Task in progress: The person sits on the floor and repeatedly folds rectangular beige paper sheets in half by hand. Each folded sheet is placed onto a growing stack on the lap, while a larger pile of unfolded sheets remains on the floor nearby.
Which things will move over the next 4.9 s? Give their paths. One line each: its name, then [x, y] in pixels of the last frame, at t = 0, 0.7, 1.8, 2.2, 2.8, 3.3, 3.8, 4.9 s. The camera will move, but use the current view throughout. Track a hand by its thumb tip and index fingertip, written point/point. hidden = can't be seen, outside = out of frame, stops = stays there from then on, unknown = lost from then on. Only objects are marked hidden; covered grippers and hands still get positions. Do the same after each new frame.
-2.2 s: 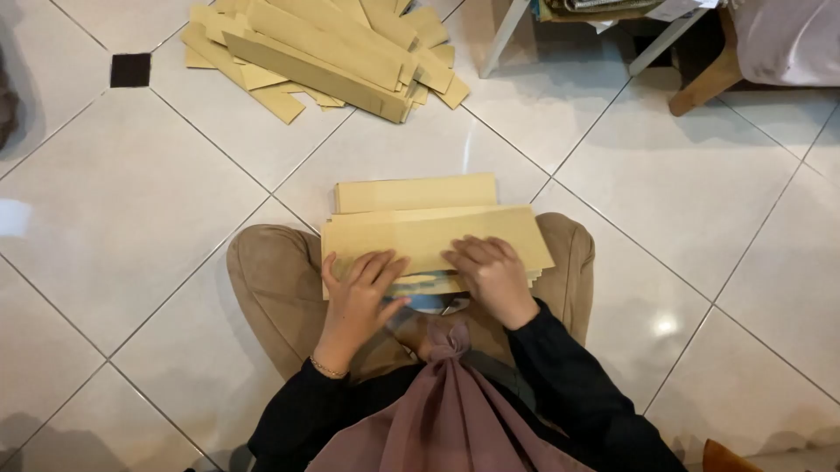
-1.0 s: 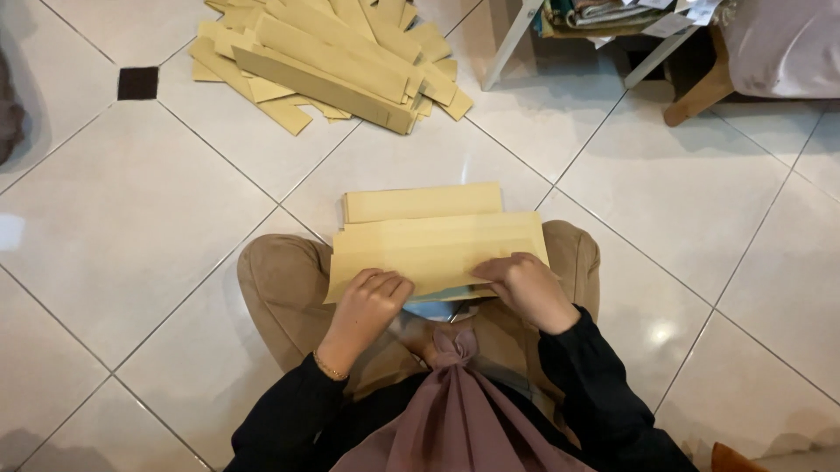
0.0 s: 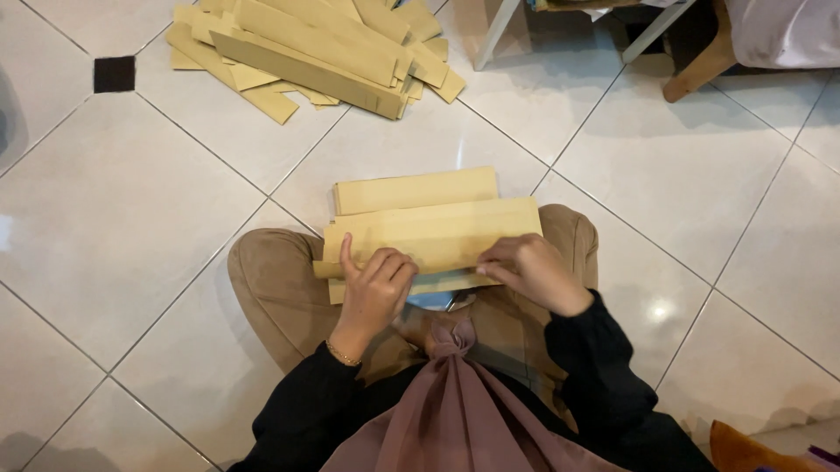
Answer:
beige paper sheet: [430, 244] [457, 265] [441, 249] [440, 246] [436, 245] [435, 232] [437, 247] [434, 251]
left hand: [409, 267]/[412, 273] [444, 270]/[442, 268] [437, 309]/[443, 279] [411, 285]/[425, 278] [403, 280]/[406, 279] [409, 256]/[408, 254] [406, 265]/[402, 264] [401, 251]/[403, 247]
right hand: [479, 269]/[478, 265] [493, 241]/[485, 216] [453, 277]/[443, 270] [455, 280]/[449, 272] [478, 278]/[474, 274] [486, 244]/[488, 244] [477, 258]/[481, 258] [470, 242]/[471, 239]

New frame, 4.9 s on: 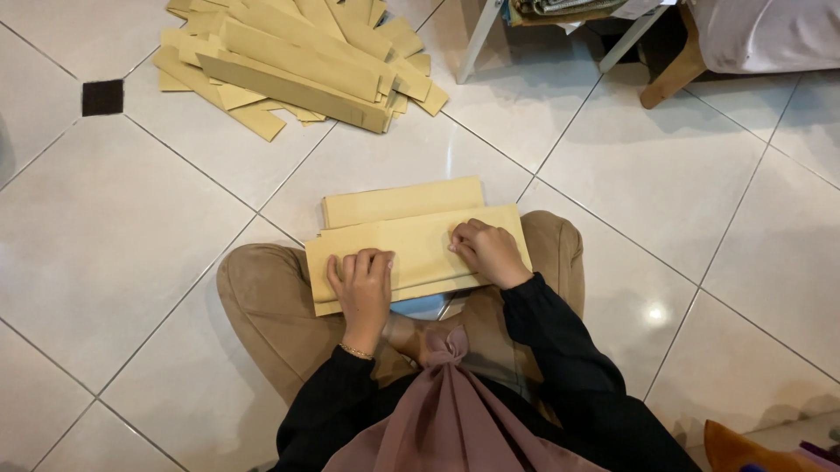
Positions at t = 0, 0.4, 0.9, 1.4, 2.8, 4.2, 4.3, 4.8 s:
beige paper sheet: [420, 260] [420, 261] [420, 264] [418, 267] [389, 265] [445, 254] stops
left hand: [386, 260]/[388, 257] [388, 271]/[395, 264] [409, 276]/[395, 267] [406, 276]/[394, 265] [379, 272]/[361, 266] [508, 307]/[496, 263] [503, 305]/[494, 262] [429, 293]/[414, 260]
right hand: [455, 250]/[456, 247] [456, 249]/[457, 247] [457, 252]/[455, 244] [451, 314]/[470, 264] [469, 271]/[509, 236] [547, 260]/[541, 255] [532, 258]/[534, 251] [532, 260]/[534, 253]

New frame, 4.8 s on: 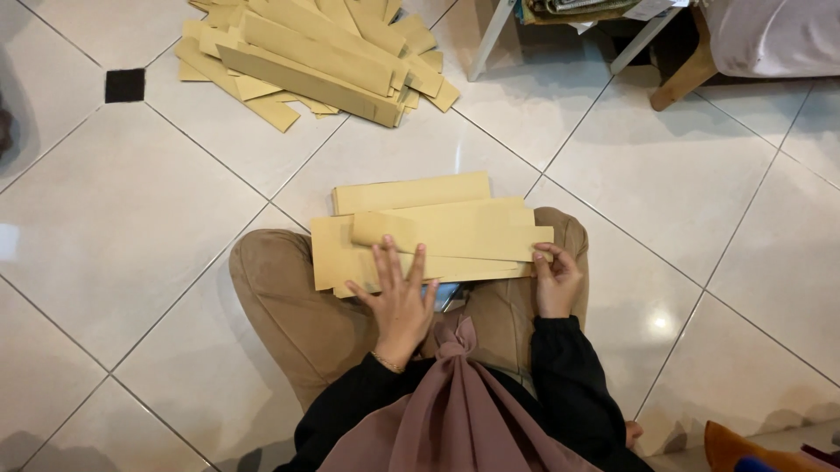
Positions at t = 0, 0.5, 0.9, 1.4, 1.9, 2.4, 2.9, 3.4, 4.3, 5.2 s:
beige paper sheet: [451, 239] [451, 237] [456, 240] [465, 239] [459, 247] [459, 229] [468, 110] [337, 40] stops
beige paper sheet: [427, 266] [427, 266] [427, 266] [427, 266] [427, 266] [427, 266] [427, 266] [427, 266] [418, 236] [430, 242]
stack of beige paper sheets: [433, 275] [433, 275] [433, 275] [433, 275] [433, 275] [433, 275] [433, 275] [433, 275] [424, 258] [430, 265]
left hand: [435, 280]/[421, 247] [405, 272]/[386, 245] [402, 273]/[387, 250] [354, 276]/[332, 263] [411, 283]/[399, 253] [360, 283]/[334, 258] [293, 275]/[260, 256] [291, 274]/[261, 253] [349, 264]/[323, 242] [356, 278]/[341, 259]
right hand: [536, 253]/[538, 245] [539, 250]/[533, 243] [536, 254]/[533, 246] [546, 255]/[541, 248] [542, 257]/[536, 250] [551, 255]/[558, 228] [544, 186]/[550, 169] [420, 80]/[438, 76] [507, 230]/[530, 191] [513, 247]/[527, 207]

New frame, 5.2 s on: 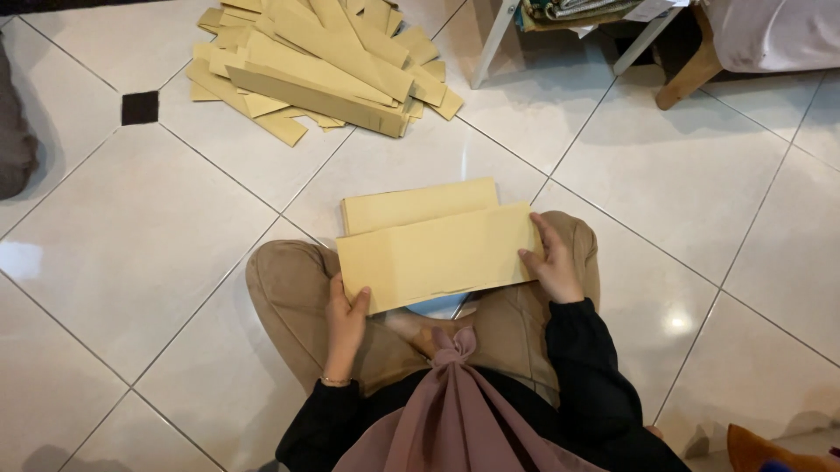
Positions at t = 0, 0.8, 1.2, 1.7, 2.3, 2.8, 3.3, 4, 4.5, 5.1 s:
stack of beige paper sheets: [441, 275] [441, 294] stops
left hand: [368, 289]/[353, 271] [438, 297]/[435, 274] [441, 298]/[436, 275] [434, 288]/[436, 285] [424, 265]/[425, 262] [420, 248]/[413, 251] [426, 251]/[420, 247] [422, 253]/[420, 247] [428, 262]/[422, 246] [428, 260]/[422, 246]
right hand: [522, 254]/[535, 213] [451, 290]/[454, 282] [452, 292]/[455, 289] [462, 285]/[463, 275] [457, 260]/[456, 257] [458, 245]/[455, 245] [456, 242]/[453, 239] [454, 239]/[452, 237] [452, 240]/[451, 237] [437, 312]/[449, 258]

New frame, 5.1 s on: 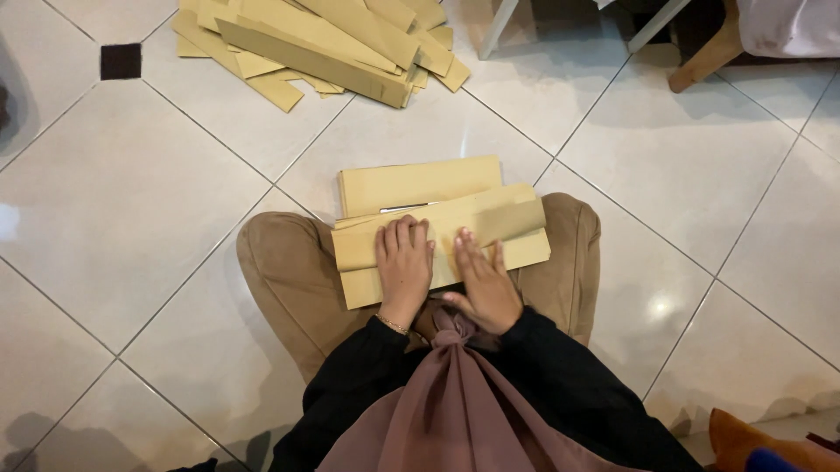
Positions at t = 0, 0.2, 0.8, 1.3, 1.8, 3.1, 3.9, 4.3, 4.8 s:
beige paper sheet: [440, 232] [440, 233] [432, 239] [390, 253] [391, 251] [465, 239] [470, 238] [473, 237] [492, 241]
left hand: [431, 239]/[425, 224] [432, 241]/[424, 224] [413, 247]/[417, 217] [394, 265]/[410, 249] [398, 263]/[410, 251] [503, 293]/[494, 246] [467, 283]/[442, 244] [414, 273]/[388, 240] [426, 281]/[402, 247]
right hand: [437, 293]/[453, 238] [450, 289]/[470, 235] [441, 296]/[449, 243] [420, 310]/[416, 262] [454, 265]/[474, 220] [558, 235]/[561, 234] [564, 234]/[564, 231] [564, 236]/[564, 235] [585, 237]/[584, 236]

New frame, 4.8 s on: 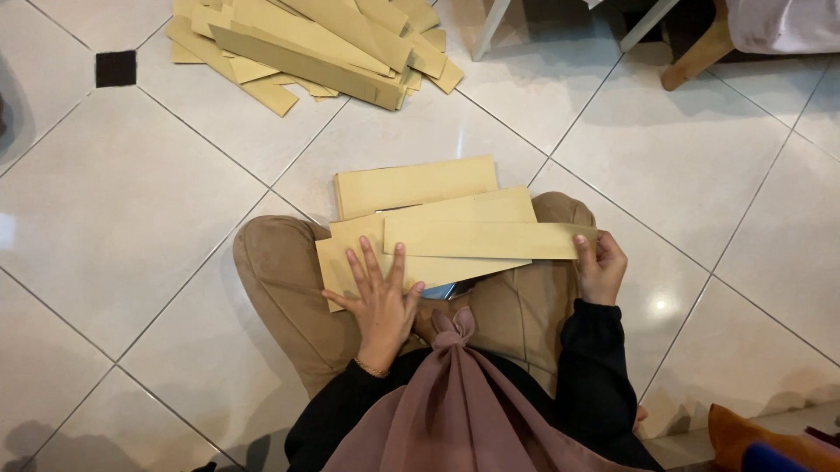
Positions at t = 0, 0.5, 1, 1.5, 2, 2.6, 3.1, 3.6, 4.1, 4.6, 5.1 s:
beige paper sheet: [490, 240] [503, 227] [427, 152] outside [319, 31] stops
beige paper sheet: [430, 266] [430, 266] [409, 250] [388, 251] [406, 243] [433, 243] [422, 240] [441, 239] [429, 238] [418, 236] [425, 232]
stack of beige paper sheets: [352, 227] [352, 227] [352, 227] [352, 227] [352, 227] [432, 251] [422, 250] [442, 260] stops
left hand: [424, 280]/[400, 247] [352, 280]/[313, 255] [327, 296]/[320, 279] [330, 296]/[323, 285] [338, 294]/[322, 278] [344, 265]/[331, 248] [322, 267]/[306, 249] [323, 277]/[308, 249] [431, 269]/[424, 258] [427, 259]/[418, 261] [436, 257]/[424, 260]
right hand: [582, 234]/[581, 233] [603, 231]/[598, 220] [493, 120]/[495, 107] [452, 42]/[468, 38] [439, 179]/[433, 160] [500, 272]/[526, 218] [479, 286]/[478, 245] [459, 275]/[445, 262] [447, 268]/[448, 265] [549, 304]/[539, 259] [546, 293]/[544, 246]

